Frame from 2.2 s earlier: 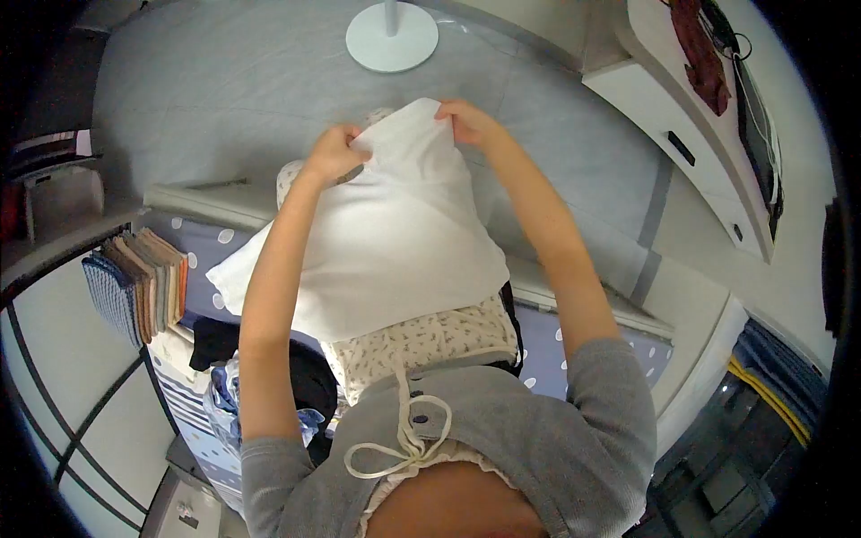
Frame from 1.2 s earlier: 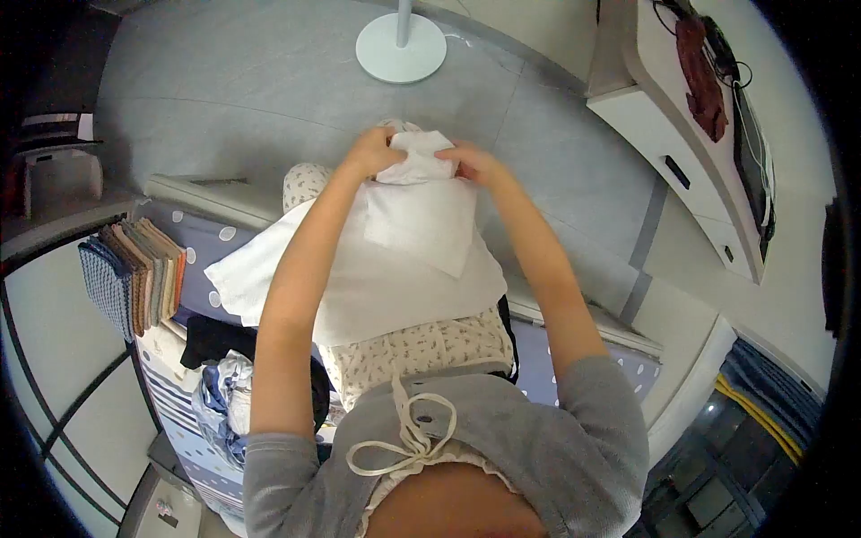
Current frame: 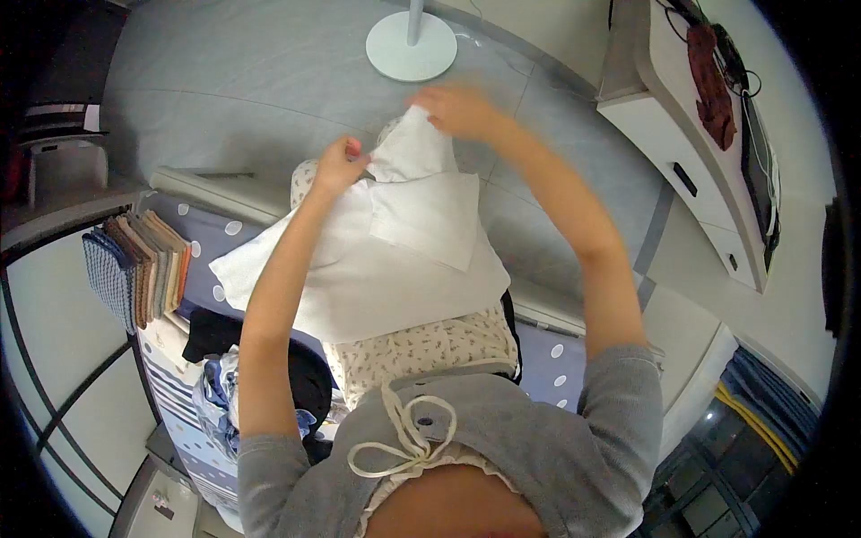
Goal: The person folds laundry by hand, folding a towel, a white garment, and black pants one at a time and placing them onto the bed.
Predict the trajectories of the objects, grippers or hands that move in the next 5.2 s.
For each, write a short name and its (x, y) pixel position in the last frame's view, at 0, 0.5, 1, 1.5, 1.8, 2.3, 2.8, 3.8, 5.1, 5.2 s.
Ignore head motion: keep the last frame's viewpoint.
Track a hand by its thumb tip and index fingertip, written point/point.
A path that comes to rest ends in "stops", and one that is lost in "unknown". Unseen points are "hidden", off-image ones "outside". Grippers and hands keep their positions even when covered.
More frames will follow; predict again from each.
left hand: (367, 160)/(362, 151) (375, 207)/(398, 186) (380, 213)/(397, 200) (394, 216)/(415, 207) (394, 197)/(401, 183) (381, 150)/(377, 167) (377, 164)/(375, 170) (380, 144)/(374, 129) (452, 215)/(441, 191) (412, 154)/(384, 137)
right hand: (432, 123)/(415, 106) (468, 193)/(463, 173) (488, 207)/(477, 199) (490, 208)/(478, 188) (478, 192)/(472, 173) (431, 125)/(433, 126) (420, 114)/(419, 116) (439, 113)/(439, 113) (447, 113)/(442, 102) (452, 116)/(448, 104)

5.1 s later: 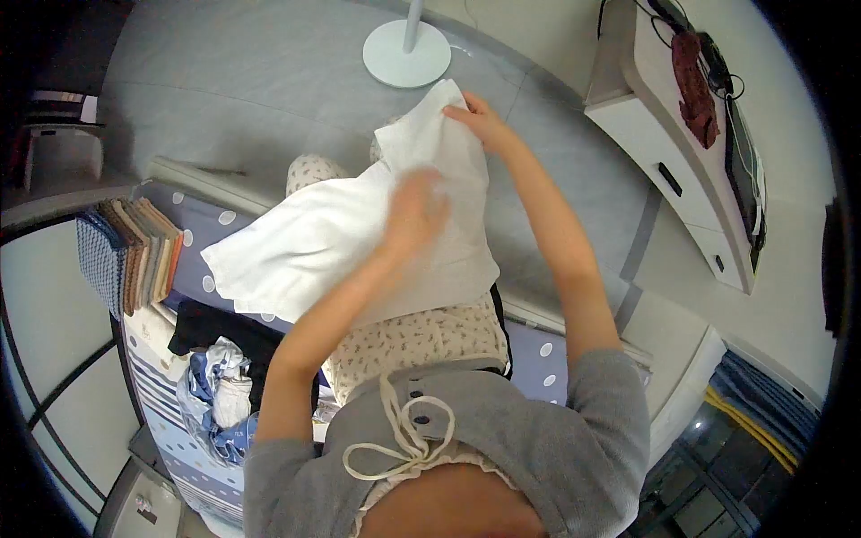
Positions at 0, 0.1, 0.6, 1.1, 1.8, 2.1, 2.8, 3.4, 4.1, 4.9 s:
white garment: (363, 238) (389, 241) (384, 235) (370, 256) (376, 257) (372, 256) (367, 258) (340, 253) (340, 261) (344, 254)
left hand: (445, 206)/(435, 183) (408, 147)/(381, 131) (402, 152)/(404, 138) (368, 189)/(383, 182) (379, 217)/(384, 206) (381, 217)/(389, 208) (345, 254)/(331, 229) (234, 311)/(238, 312) (264, 310)/(249, 294) (409, 217)/(383, 190)
right hand: (443, 109)/(438, 100) (447, 112)/(443, 102) (460, 121)/(454, 108) (451, 244)/(436, 232) (478, 181)/(478, 175) (468, 176)/(462, 171) (474, 202)/(468, 200) (474, 194)/(464, 196) (484, 239)/(472, 239) (510, 226)/(500, 220)

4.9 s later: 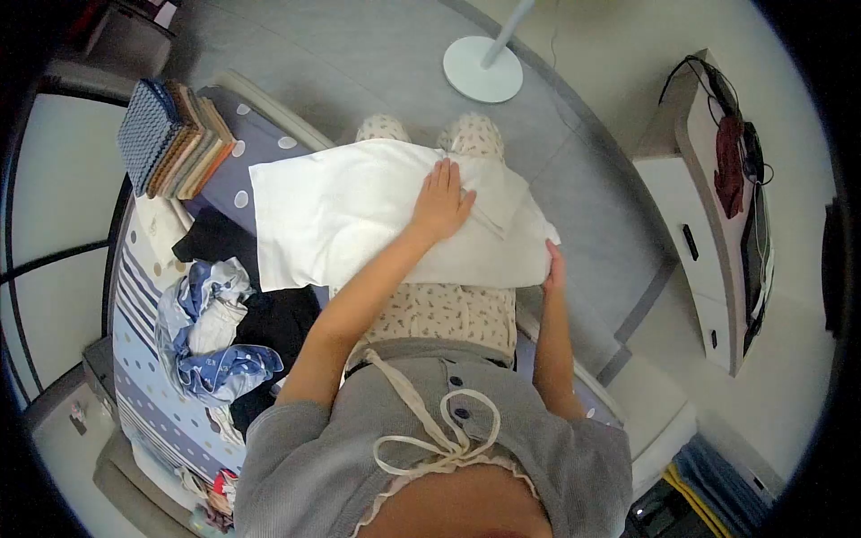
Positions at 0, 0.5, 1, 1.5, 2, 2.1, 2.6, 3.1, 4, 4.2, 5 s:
white garment: (390, 215) (379, 214) (341, 211) (340, 214) (345, 220) (345, 219) (343, 233) (341, 232) (337, 244) (299, 236) (281, 218)
left hand: (469, 196)/(452, 166) (465, 201)/(450, 168) (419, 244)/(419, 222) (426, 226)/(425, 207) (423, 220)/(423, 204) (424, 220)/(424, 204) (426, 225)/(427, 210) (427, 232)/(429, 219) (389, 246)/(398, 234) (326, 246)/(340, 237) (319, 247)/(329, 247)
right hand: (546, 240)/(537, 234) (521, 163)/(524, 138) (292, 254)/(284, 241) (297, 254)/(282, 249) (288, 238)/(280, 230) (287, 236)/(279, 227) (292, 201)/(301, 178) (296, 187)/(300, 158) (291, 185)/(303, 177) (243, 169)/(252, 165) (274, 167)/(282, 160)

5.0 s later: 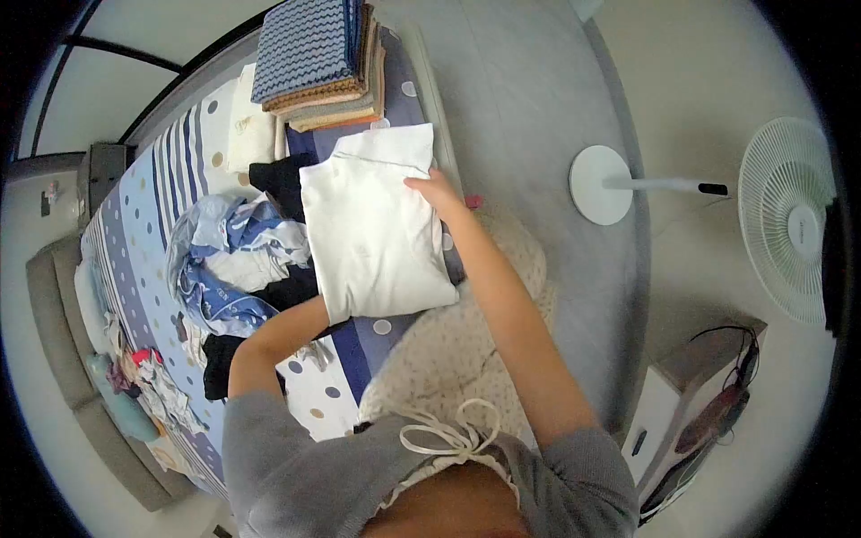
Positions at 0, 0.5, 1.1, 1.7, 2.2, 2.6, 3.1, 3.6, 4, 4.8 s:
white garment: (377, 226) (399, 280) (394, 303) (387, 302) (386, 308) (398, 291) (397, 296) stops
black pants: (287, 188) (287, 188) (287, 188) (287, 188) (287, 188) (305, 289) (273, 238) stops
left hand: (392, 275)/(397, 275) (407, 318)/(413, 316) (412, 330)/(419, 328) (406, 333)/(413, 334) (397, 339)/(403, 340) (333, 299)/(318, 284) (265, 256)/(248, 248) (365, 352)/(354, 352) (349, 355)/(349, 355) (339, 255)/(336, 255)
right hand: (405, 180)/(412, 171) (430, 239)/(442, 218) (337, 237)/(352, 211) (323, 230)/(313, 232) (330, 248)/(322, 240) (479, 294)/(480, 286) (463, 309)/(472, 296) (442, 350)/(458, 331) (432, 357)/(449, 332) (438, 280)/(445, 266)

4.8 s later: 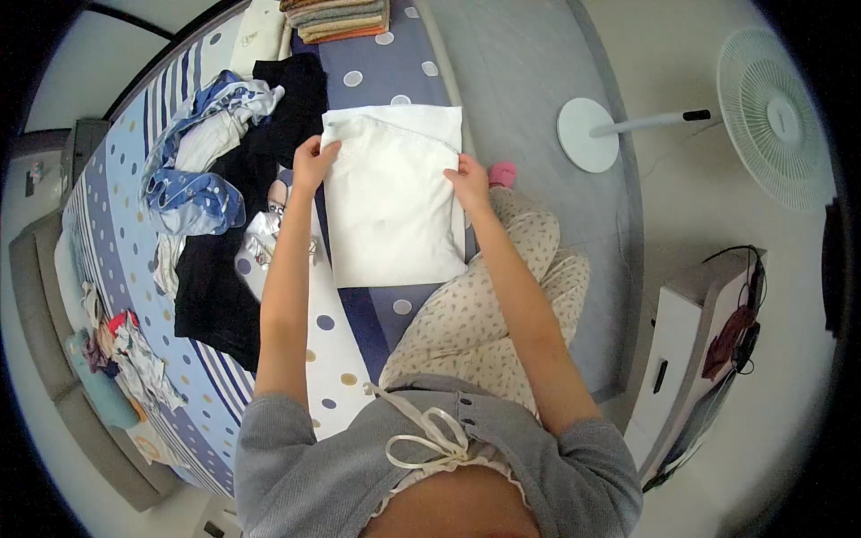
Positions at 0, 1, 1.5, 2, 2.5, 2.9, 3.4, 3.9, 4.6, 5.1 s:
white garment: (394, 196) (393, 195) (397, 206) (397, 247) (397, 206) (396, 202) (395, 201) (388, 127) (353, 90) (357, 81)
left hand: (339, 146)/(335, 150) (351, 262)/(347, 264) (343, 296)/(346, 274) (338, 331)/(346, 318) (331, 179)/(333, 182) (335, 171)/(322, 174) (344, 187)/(339, 181) (327, 112)/(319, 101) (301, 81)/(288, 90) (302, 77)/(292, 83)
right hand: (443, 172)/(449, 160) (446, 258)/(462, 251) (461, 278)/(457, 251) (472, 324)/(457, 310) (456, 170)/(458, 172) (461, 166)/(466, 170) (444, 188)/(444, 187) (447, 110)/(447, 105) (397, 66)/(405, 62) (400, 60)/(413, 55)

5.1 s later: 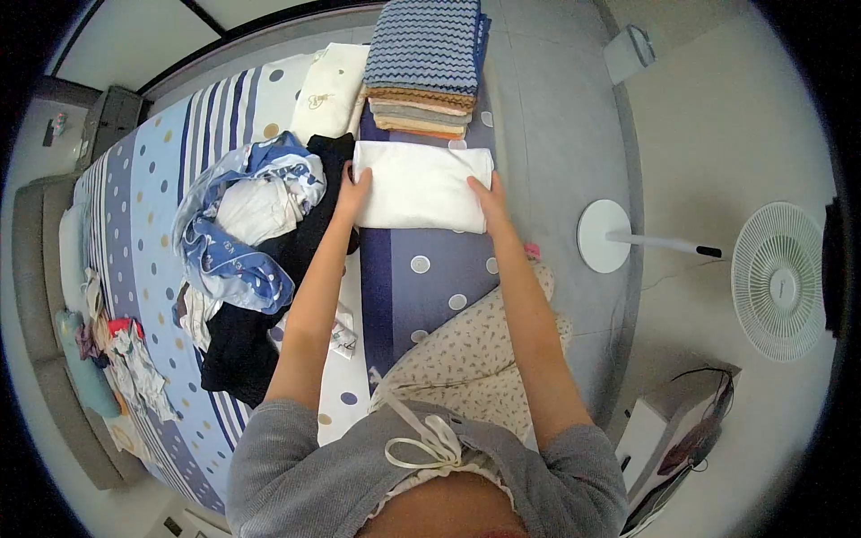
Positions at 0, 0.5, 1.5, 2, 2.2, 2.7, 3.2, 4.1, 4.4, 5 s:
black pants: (307, 229) (318, 223) (358, 327) (423, 384) (457, 379) (453, 386) (486, 345) (487, 382) (499, 367) (534, 359)
black garment: (239, 352) (239, 352) (239, 352) (275, 389) (298, 398) (317, 421) (347, 358) (324, 408) stops
left hand: (370, 171)/(354, 166) (336, 251)/(327, 241) (286, 342)/(265, 316) (322, 367)/(319, 348) (365, 394)/(371, 374) (444, 432)/(457, 402) (303, 374)/(289, 363) (432, 306)/(424, 280) (501, 292)/(497, 272) (495, 303)/(491, 288)
right hand: (469, 179)/(479, 170) (465, 223)/(483, 205) (462, 344)/(454, 327) (618, 401)/(611, 374) (611, 389)/(617, 366) (495, 372)/(485, 345) (572, 362)/(555, 343) (495, 448)/(493, 416) (539, 397)/(549, 387) (601, 359)/(605, 345)

